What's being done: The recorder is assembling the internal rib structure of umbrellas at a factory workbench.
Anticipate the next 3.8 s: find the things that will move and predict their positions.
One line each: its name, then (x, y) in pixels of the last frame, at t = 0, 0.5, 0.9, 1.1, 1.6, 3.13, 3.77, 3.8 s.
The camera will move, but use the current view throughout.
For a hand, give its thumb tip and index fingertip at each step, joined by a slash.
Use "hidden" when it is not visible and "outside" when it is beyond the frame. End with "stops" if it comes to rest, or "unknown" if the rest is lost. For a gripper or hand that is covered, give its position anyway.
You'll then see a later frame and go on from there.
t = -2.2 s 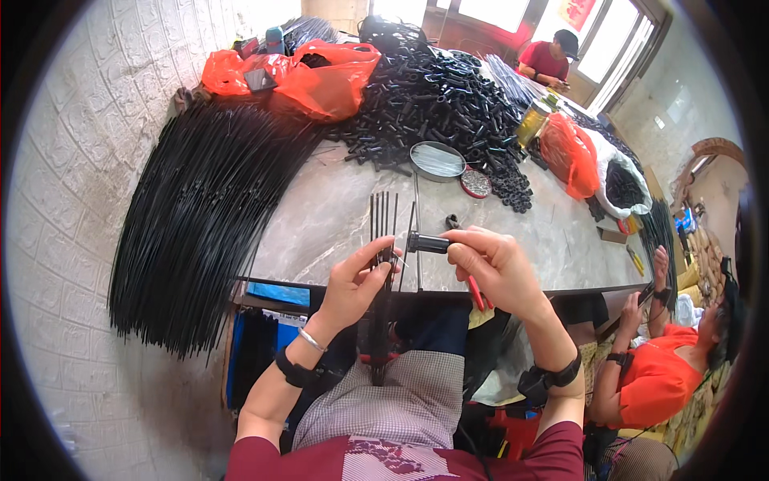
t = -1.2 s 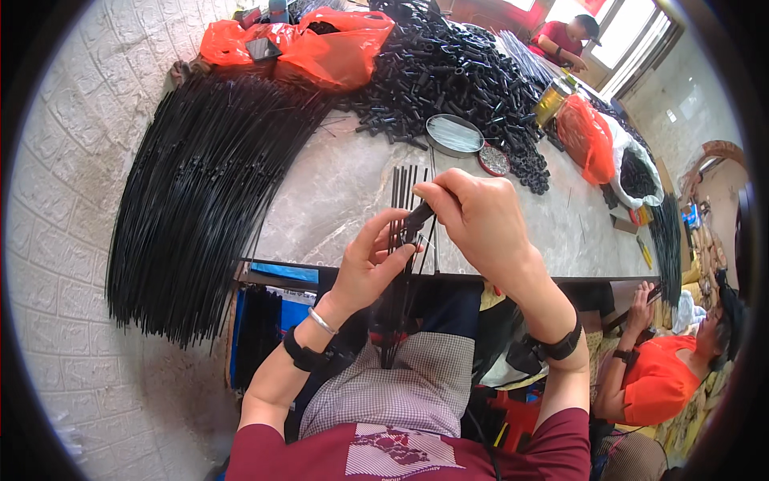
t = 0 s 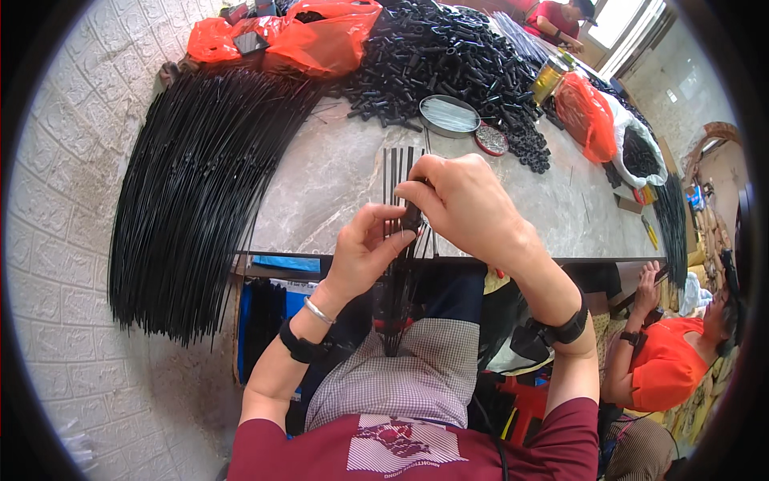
bundle of black umbrella ribs: (398, 263) (391, 261) (403, 259) (407, 260) (409, 260) stops
black plastic umbrella hub: (412, 214) (400, 205) (416, 197) (419, 196) (416, 199) (407, 201) stops
right hand: (409, 188)/(424, 188) (470, 191)/(471, 152) (417, 245)/(407, 223) (420, 240)/(411, 224) (418, 244)/(412, 227) (423, 238)/(421, 231) stops

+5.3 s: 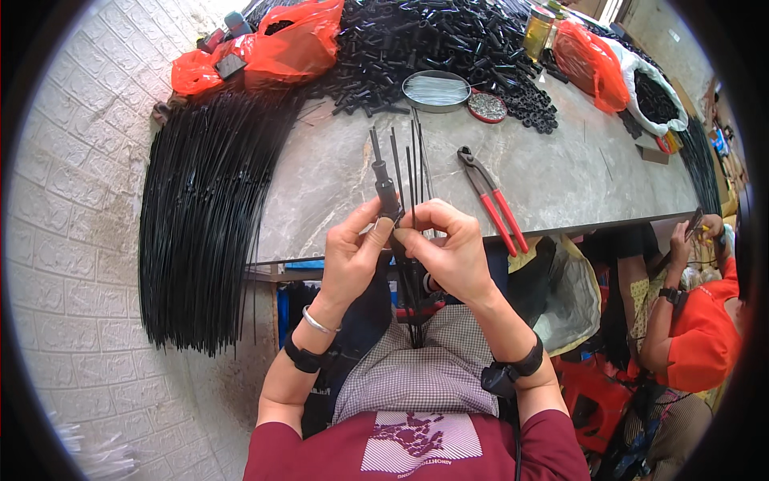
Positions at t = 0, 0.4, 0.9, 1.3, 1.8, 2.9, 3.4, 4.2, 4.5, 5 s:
bundle of black umbrella ribs: (404, 256) (399, 257) (396, 267) (400, 279) (394, 288) (424, 288) (413, 290) (404, 288) (389, 288) (276, 281)
black plastic umbrella hub: (386, 192) (385, 194) (367, 203) (364, 222) (366, 249) (409, 215) (394, 215) (385, 219) (326, 195) (169, 256)
left hand: (387, 220)/(392, 194) (384, 228)/(388, 199) (382, 233)/(380, 204) (376, 254)/(378, 224) (381, 292)/(386, 258) (399, 256)/(389, 220) (401, 256)/(387, 223) (396, 259)/(393, 226) (350, 224)/(347, 212) (164, 254)/(173, 245)
right hand: (403, 233)/(403, 223) (397, 229)/(403, 214) (395, 247)/(400, 229) (396, 257)/(400, 245) (411, 286)/(390, 222) (416, 282)/(410, 276) (407, 284)/(403, 272) (405, 267)/(405, 255) (411, 246)/(414, 230) (440, 249)/(429, 244)

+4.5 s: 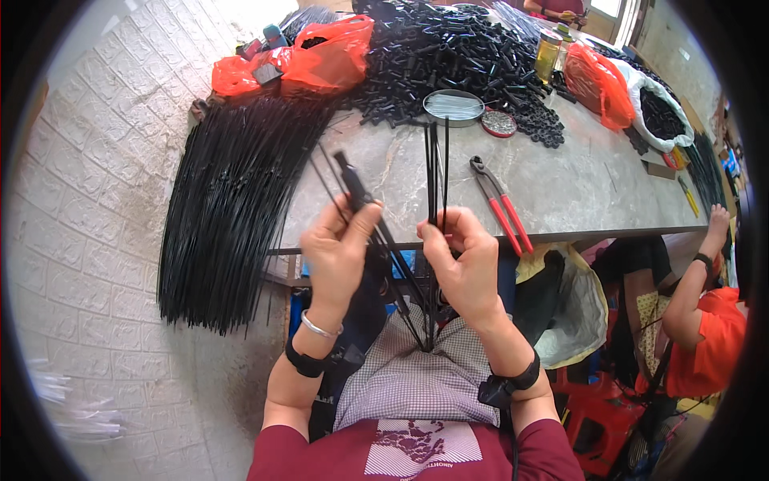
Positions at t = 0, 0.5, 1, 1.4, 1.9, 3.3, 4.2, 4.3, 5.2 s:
bundle of black umbrella ribs: (402, 269) (299, 256) (392, 288) (381, 271) (382, 272) (380, 273) (396, 266) (399, 265) (389, 269)
black plastic umbrella hub: (353, 182) (203, 225) (367, 230) (377, 214) (373, 210) (363, 215) (379, 204) (385, 202) (379, 205)
left hand: (372, 208)/(371, 199) (198, 221)/(208, 215) (382, 271)/(381, 234) (378, 246)/(393, 221) (364, 236)/(386, 216) (358, 238)/(377, 220) (371, 222)/(391, 210) (374, 220)/(394, 210) (376, 228)/(399, 206)
right hand: (424, 231)/(428, 219) (452, 243)/(441, 239) (424, 237)/(413, 212) (366, 314)/(364, 275) (396, 244)/(399, 236) (392, 240)/(389, 236) (405, 242)/(395, 247) (410, 250)/(392, 274) (404, 262)/(385, 281)

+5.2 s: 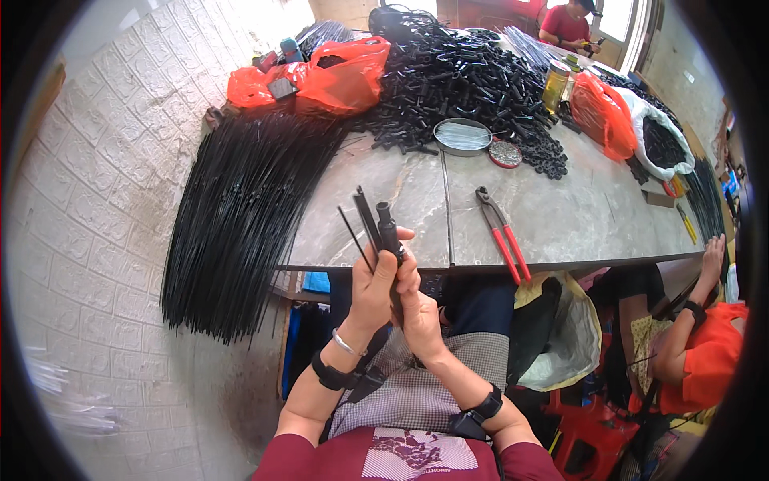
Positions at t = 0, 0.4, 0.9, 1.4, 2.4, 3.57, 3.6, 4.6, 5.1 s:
bundle of black umbrella ribs: (393, 292) (378, 312) (367, 289) (378, 278) (362, 258) (362, 258) (362, 258) (369, 258) (366, 262)
black plastic umbrella hub: (388, 232) (375, 247) (382, 258) (394, 251) (372, 241) (378, 241) (378, 242) (387, 250) (385, 256)
red-handled pincers: (501, 232) (501, 232) (501, 232) (501, 232) (502, 224) (444, 289) (444, 287) (446, 317) (447, 319)
left hand: (385, 255)/(407, 234) (361, 271)/(388, 239) (375, 288)/(398, 247) (389, 276)/(405, 242) (379, 255)/(390, 251) (366, 251)/(392, 248) (365, 252)/(391, 249) (367, 260)/(402, 258) (362, 267)/(402, 268)
right hand: (407, 286)/(388, 302) (400, 300)/(410, 270) (395, 292)/(409, 269) (410, 279)/(419, 262) (498, 235)/(509, 220) (444, 317)/(455, 284) (450, 307)/(459, 276) (450, 351)/(452, 324) (462, 341)/(460, 310)

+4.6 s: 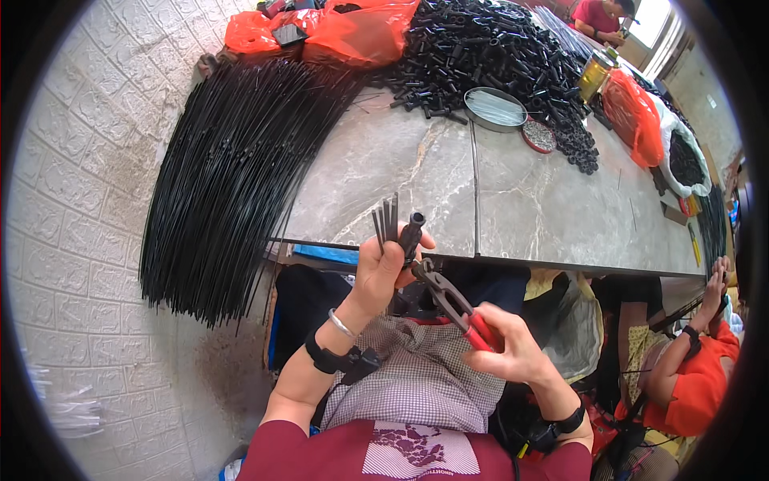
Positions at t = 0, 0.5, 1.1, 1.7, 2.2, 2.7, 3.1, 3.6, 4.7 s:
bundle of black umbrella ribs: (388, 244) (385, 249) (388, 255) (389, 246) (394, 252) (391, 246) (395, 247) (378, 224) (385, 243)
black plastic umbrella hub: (411, 236) (408, 243) (411, 250) (409, 241) (416, 247) (411, 242) (415, 243) (393, 218) (397, 237)
red-handled pincers: (466, 316) (469, 320) (467, 326) (460, 326) (466, 325) (470, 319) (472, 316) (521, 232) (526, 221)
left hand: (389, 249)/(425, 245) (384, 258)/(424, 257) (382, 255)/(430, 261) (380, 253)/(432, 262) (390, 261)/(435, 267) (386, 253)/(434, 263) (393, 252)/(435, 261) (380, 235)/(408, 242) (379, 239)/(411, 251)
right hand: (466, 353)/(470, 322) (481, 344)/(482, 309) (489, 361)/(476, 341) (470, 358)/(463, 315) (481, 352)/(463, 331) (479, 345)/(463, 316) (474, 340)/(474, 320) (522, 260)/(531, 234) (538, 146)/(540, 148)

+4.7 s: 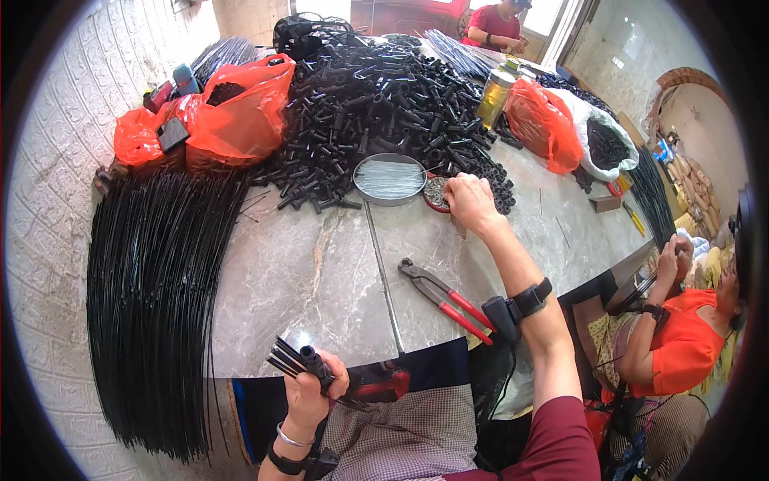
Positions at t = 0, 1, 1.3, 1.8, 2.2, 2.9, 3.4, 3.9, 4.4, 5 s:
bundle of black umbrella ribs: (306, 375) (310, 387) (301, 390) (295, 397) (298, 397) (300, 393) (299, 396) (298, 395) (275, 393) (275, 386)
black plastic umbrella hub: (316, 366) (316, 375) (306, 374) (303, 382) (308, 382) (312, 379) (311, 381) (311, 383) (280, 379) (289, 381)
red-handled pincers: (449, 302) (449, 302) (449, 302) (449, 302) (449, 302) (449, 302) (449, 302) (449, 302) (446, 296) (388, 444)
left hand: (298, 380)/(336, 369) (298, 393)/(337, 379) (290, 392)/(330, 380) (292, 407)/(329, 371) (297, 404)/(334, 374) (301, 406)/(334, 368) (300, 403)/(335, 373) (299, 411)/(337, 371) (267, 405)/(309, 382) (263, 399)/(320, 379)
right hand: (447, 196)/(450, 196) (475, 189)/(467, 190) (440, 282)/(429, 281) (344, 398)/(349, 383) (338, 401)/(343, 385) (343, 395)/(348, 383) (342, 400)/(348, 386) (339, 395)/(347, 374) (436, 307)/(450, 275) (412, 455)/(387, 435)

